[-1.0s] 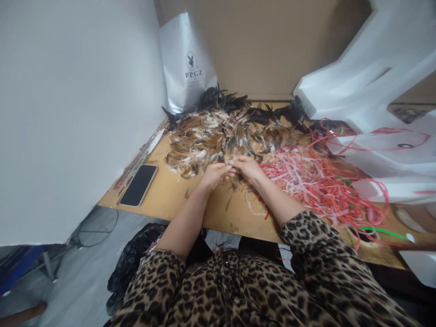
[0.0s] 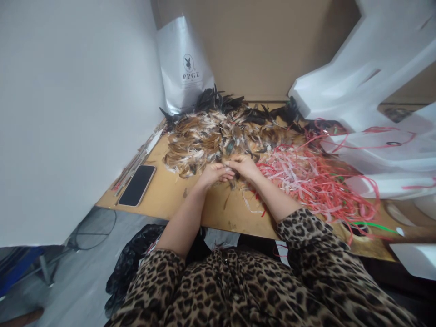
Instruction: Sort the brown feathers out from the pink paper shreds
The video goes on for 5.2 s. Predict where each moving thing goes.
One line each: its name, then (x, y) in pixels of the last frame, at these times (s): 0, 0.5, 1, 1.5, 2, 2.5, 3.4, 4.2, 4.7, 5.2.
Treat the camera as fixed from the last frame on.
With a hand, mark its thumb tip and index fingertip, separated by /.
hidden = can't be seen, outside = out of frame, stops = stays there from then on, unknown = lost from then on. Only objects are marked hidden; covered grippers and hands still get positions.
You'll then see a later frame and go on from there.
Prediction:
small bunch of brown feathers: (226, 155) (222, 157) (221, 156) (225, 155) (228, 155) (213, 152) (212, 152) (221, 156) (222, 156) (214, 150)
left hand: (231, 169)/(231, 171) (222, 163)/(222, 163) (225, 165)/(226, 165) (230, 169)/(229, 171) (229, 169)/(230, 171) (217, 157)/(217, 160) (214, 156)/(214, 158) (224, 162)/(225, 164) (223, 162)/(223, 164) (214, 157)/(215, 157)

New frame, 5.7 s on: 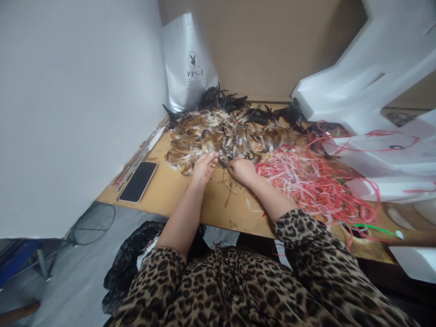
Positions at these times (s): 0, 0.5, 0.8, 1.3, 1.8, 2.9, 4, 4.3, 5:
small bunch of brown feathers: (213, 148) (218, 150) (218, 150) (222, 152) (221, 150) (225, 153) (228, 154) stops
left hand: (214, 153)/(214, 154) (219, 157)/(220, 156) (219, 157)/(220, 156) (224, 158)/(224, 158) (223, 161)/(224, 163) (225, 161)/(226, 165) (228, 161)/(228, 162) stops
right hand: (230, 167)/(230, 169) (234, 157)/(235, 158) (234, 156)/(235, 156) (234, 158)/(234, 157) (234, 158)/(235, 157) (227, 167)/(232, 171) (229, 157)/(231, 159) (229, 158)/(230, 160) (237, 150)/(234, 151)

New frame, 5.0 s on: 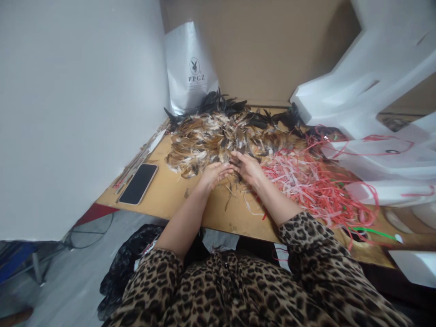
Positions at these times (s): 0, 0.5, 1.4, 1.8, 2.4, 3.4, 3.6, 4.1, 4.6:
right hand: (237, 153)/(234, 154) (235, 153)/(229, 151) (231, 158)/(231, 161) (231, 158)/(234, 163) (229, 161)/(232, 162) (228, 163)/(234, 167) (228, 163)/(235, 168) (228, 162)/(231, 165) (226, 169)/(225, 162)

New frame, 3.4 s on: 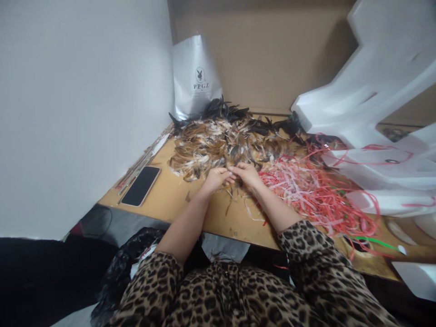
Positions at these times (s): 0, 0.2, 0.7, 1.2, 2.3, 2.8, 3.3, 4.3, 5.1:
small bunch of brown feathers: (228, 162) (229, 161) (228, 162) (227, 164) (233, 161) (233, 161) (219, 157) (217, 156) (224, 160)
left hand: (234, 173)/(234, 177) (234, 174)/(234, 176) (233, 173)/(232, 175) (228, 169)/(229, 169) (234, 177)/(234, 181) (233, 173)/(233, 177) (222, 163)/(222, 165) (219, 162)/(220, 163) (226, 167)/(227, 167)
right hand: (230, 168)/(235, 172) (230, 168)/(237, 173) (230, 168)/(233, 171) (228, 174)/(227, 167) (230, 170)/(233, 175) (232, 167)/(233, 171) (238, 165)/(238, 166) (239, 165)/(237, 166) (232, 169)/(234, 169)

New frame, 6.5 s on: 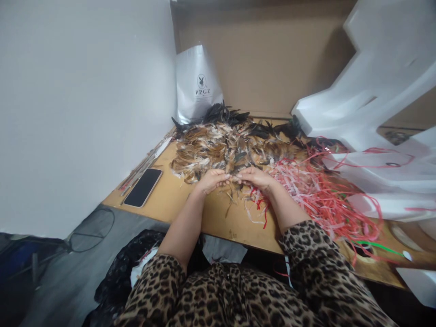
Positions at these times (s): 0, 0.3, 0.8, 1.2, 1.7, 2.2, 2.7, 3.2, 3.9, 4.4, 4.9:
small bunch of brown feathers: (230, 169) (230, 168) (224, 163) (224, 162) (230, 164) (229, 163) (229, 161) (221, 159) (220, 159) (224, 162) (218, 158)
single brown feather: hidden hidden hidden hidden hidden hidden hidden hidden (238, 163) (238, 163) (228, 163)
left hand: (230, 176)/(230, 178) (229, 174)/(230, 176) (224, 168)/(225, 167) (225, 168)/(226, 168) (230, 171)/(231, 171) (231, 171)/(232, 172) (231, 171)/(230, 173) (223, 166)/(223, 167) (223, 167)/(223, 167) (226, 169)/(227, 169) (217, 164)/(218, 163)
right hand: (237, 177)/(238, 182) (237, 181)/(236, 182) (235, 169)/(235, 167) (228, 177)/(229, 177) (233, 166)/(234, 166) (231, 167)/(233, 167) (234, 164)/(236, 166) (238, 171)/(236, 170) (241, 167)/(237, 165) (242, 167)/(238, 165) (235, 167)/(234, 164)

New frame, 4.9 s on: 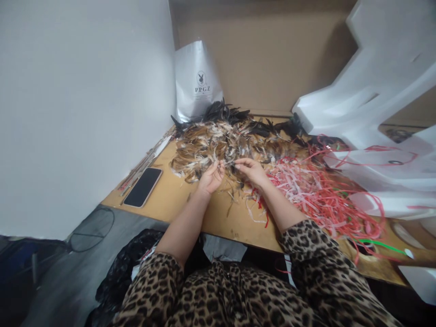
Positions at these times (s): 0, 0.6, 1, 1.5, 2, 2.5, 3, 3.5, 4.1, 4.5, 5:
small bunch of brown feathers: (219, 157) (224, 161) (230, 162) (231, 162) (232, 159) (231, 160) (223, 160) (223, 160) (227, 165) stops
left hand: (218, 163)/(219, 162) (226, 167)/(227, 166) (232, 170)/(232, 171) (234, 172)/(234, 175) (233, 170)/(233, 172) (235, 173)/(236, 176) (226, 166)/(227, 168) (225, 165)/(226, 167) (230, 171)/(231, 172) (230, 172)/(231, 173) (233, 174)/(233, 176)
right hand: (236, 166)/(235, 163) (235, 166)/(237, 168) (233, 167)/(236, 169) (233, 168)/(235, 169) (234, 168)/(237, 168) (233, 170)/(235, 170) (238, 178)/(239, 180) (236, 173)/(237, 174) (232, 169)/(233, 169) stops

